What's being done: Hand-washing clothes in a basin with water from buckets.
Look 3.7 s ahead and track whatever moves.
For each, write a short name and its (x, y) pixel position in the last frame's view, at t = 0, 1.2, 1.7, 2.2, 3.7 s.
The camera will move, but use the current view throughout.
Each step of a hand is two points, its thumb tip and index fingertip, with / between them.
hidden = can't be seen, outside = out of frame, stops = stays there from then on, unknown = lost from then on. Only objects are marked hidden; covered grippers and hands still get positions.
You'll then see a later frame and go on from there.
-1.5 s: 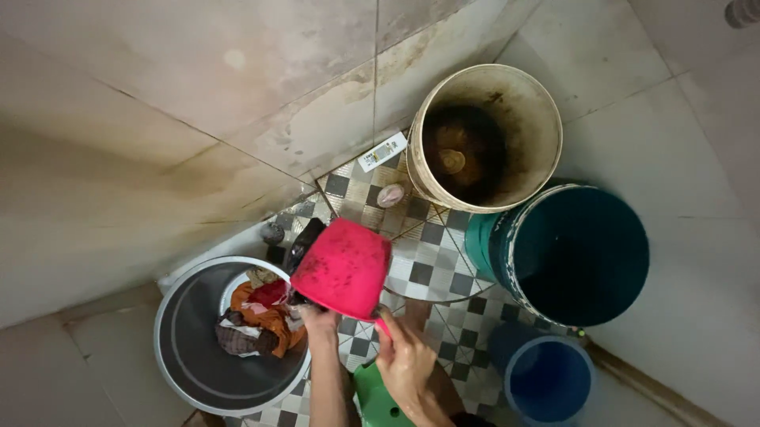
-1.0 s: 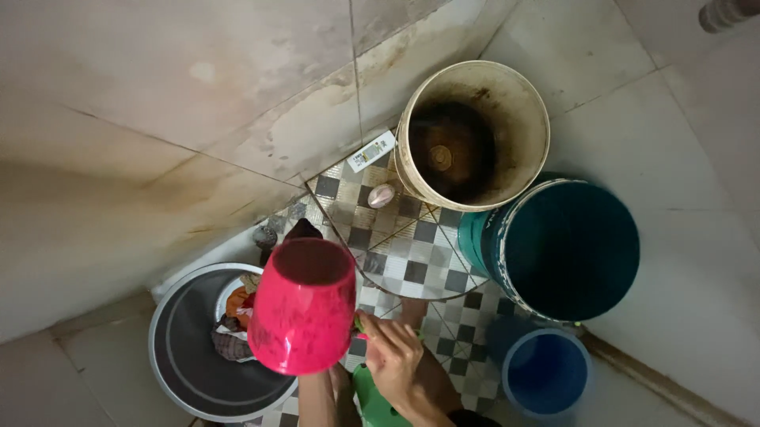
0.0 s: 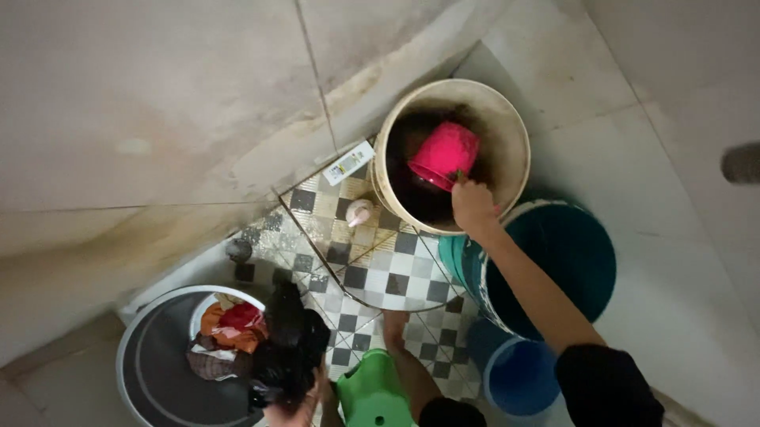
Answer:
pink plastic water dipper: (444, 155) (459, 209) (248, 349) (170, 374) (278, 364)
wet black garment: (289, 350) (300, 350) (300, 273) (293, 299) (310, 277)
left hand: (263, 371)/(291, 347) (282, 372)/(310, 345) (288, 345)/(304, 323) (281, 367)/(295, 351) (245, 375)/(261, 355)
right hand: (460, 201)/(462, 190) (495, 273)/(491, 264) (307, 378)/(307, 362) (251, 381)/(258, 358) (341, 357)/(344, 364)

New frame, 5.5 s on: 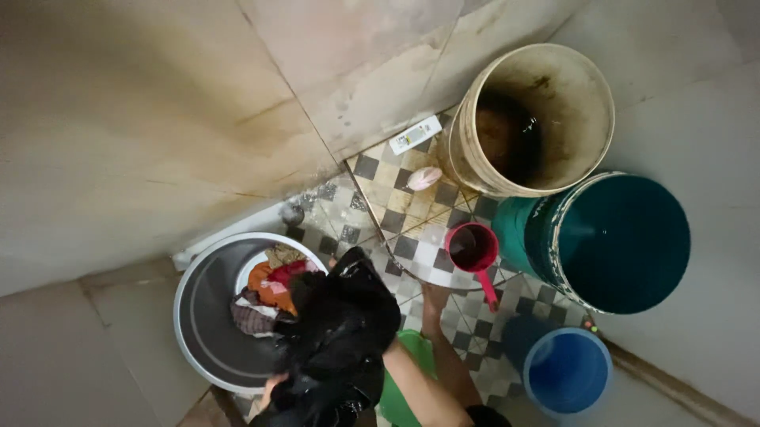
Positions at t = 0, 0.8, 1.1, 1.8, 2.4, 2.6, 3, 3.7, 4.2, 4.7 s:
wet black garment: (336, 338) (381, 323) (366, 329) (327, 253) (314, 290) (329, 292) (283, 346) (267, 239) (223, 328) (245, 178)
left hand: (284, 419)/(296, 404) (271, 301)/(313, 274) (355, 341)/(336, 294) (318, 252)/(282, 236) (243, 423)/(196, 264) (280, 415)/(229, 361) outside/(151, 373) (220, 312)/(138, 306) outside (185, 318)/(59, 319)
right hand: (361, 290)/(360, 277) (401, 358)/(395, 325) (387, 369)/(382, 315) (327, 283)/(333, 231) (359, 273)/(340, 239) (361, 260)/(346, 234) (388, 377)/(357, 258) (304, 280)/(300, 250) (298, 358)/(282, 238) (272, 220)/(277, 190)

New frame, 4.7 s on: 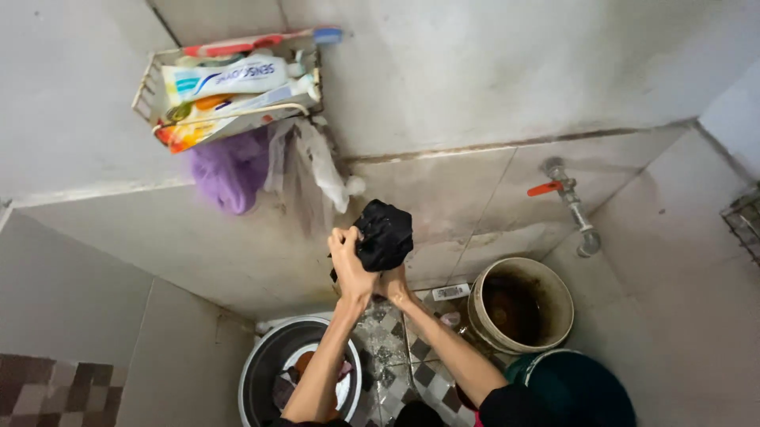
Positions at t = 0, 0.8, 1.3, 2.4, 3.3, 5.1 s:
wet black garment: (382, 237) (374, 262) (369, 271) (356, 230) (370, 224) hidden
left hand: (377, 257)/(360, 239) (350, 298)/(362, 251) (358, 267)/(354, 244) (374, 240)/(327, 204) (382, 233)/(348, 214) unknown
right hand: (366, 273)/(372, 260) (401, 286)/(382, 262) (427, 284)/(357, 288) (382, 257)/(372, 258) (357, 300)/(352, 288) (480, 419)/(481, 415)

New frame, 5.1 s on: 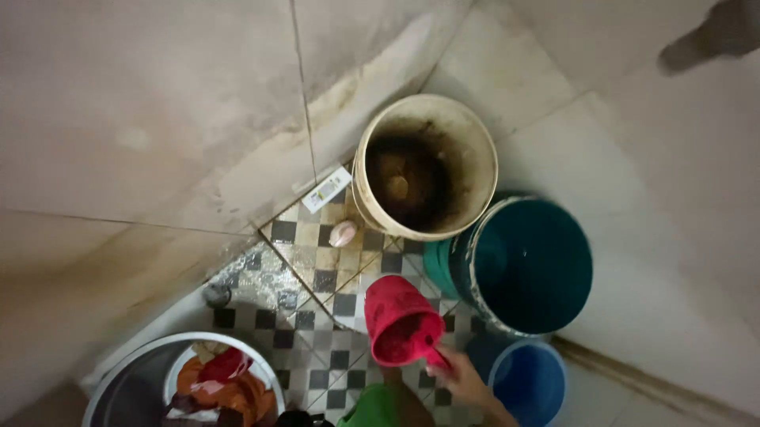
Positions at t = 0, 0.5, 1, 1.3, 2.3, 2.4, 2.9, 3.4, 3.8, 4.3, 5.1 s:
pink plastic water dipper: (401, 321) (430, 161) (425, 170) (429, 165) (231, 313) (221, 312) (195, 321) (232, 313) (331, 296) (418, 294) (411, 288)
wet black garment: hidden hidden (323, 396) (310, 385) (348, 367) (345, 368) (320, 378) (313, 367) (272, 336) (282, 343) (270, 368)
right hand: (429, 365)/(429, 357) (463, 208)/(466, 190) (447, 199)/(451, 190) (468, 189)/(462, 196) (290, 354)/(290, 340) (286, 351)/(285, 346) (267, 349)/(266, 343) (299, 338)/(309, 342) (380, 322)/(380, 317) (437, 323)/(444, 331) (436, 331)/(437, 328)

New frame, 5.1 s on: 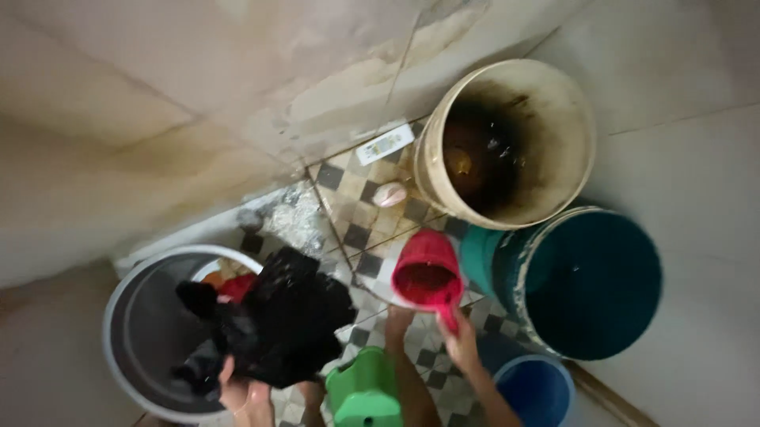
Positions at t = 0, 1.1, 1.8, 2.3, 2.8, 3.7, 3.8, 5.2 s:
pink plastic water dipper: (427, 273) (467, 166) (449, 271) (332, 287) (369, 310) (321, 291) (307, 282) (242, 258)
wet black garment: (273, 320) (282, 311) (276, 293) (259, 294) (270, 299) (248, 296) (250, 295) (211, 304)
left hand: (239, 364)/(225, 342) (212, 328)/(230, 302) (218, 312)/(235, 287) (215, 306)/(232, 279) (215, 307)/(225, 285) (267, 283)/(263, 282) (279, 285)/(275, 285) (246, 310)/(221, 289)
right hand: (442, 319)/(443, 316) (489, 191)/(492, 195) (507, 341)/(511, 311) (369, 360)/(371, 326) (403, 383)/(405, 349) (354, 377)/(356, 337) (342, 373)/(344, 331) (309, 369)/(313, 322)

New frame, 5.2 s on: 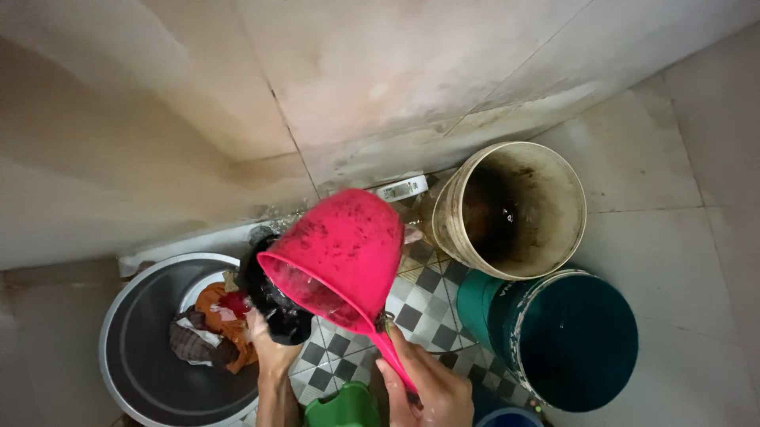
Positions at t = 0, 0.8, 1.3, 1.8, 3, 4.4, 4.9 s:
pink plastic water dipper: (336, 260) (409, 282) (367, 258) (408, 285) (416, 281) (451, 297) (451, 297)
wet black garment: (273, 297) (304, 283) (309, 314) (300, 269) (309, 269) (305, 337) (323, 358)
left hand: (302, 306)/(284, 284) (267, 270)/(282, 266) (286, 258)/(295, 249) (276, 250)/(283, 244) (276, 259)/(279, 253) unknown
right hand: (384, 362)/(392, 323) (442, 368)/(451, 330) (410, 374)/(421, 335) (437, 376)/(450, 335) (435, 351)/(441, 329) (377, 314)/(334, 326) (343, 304)/(319, 309)

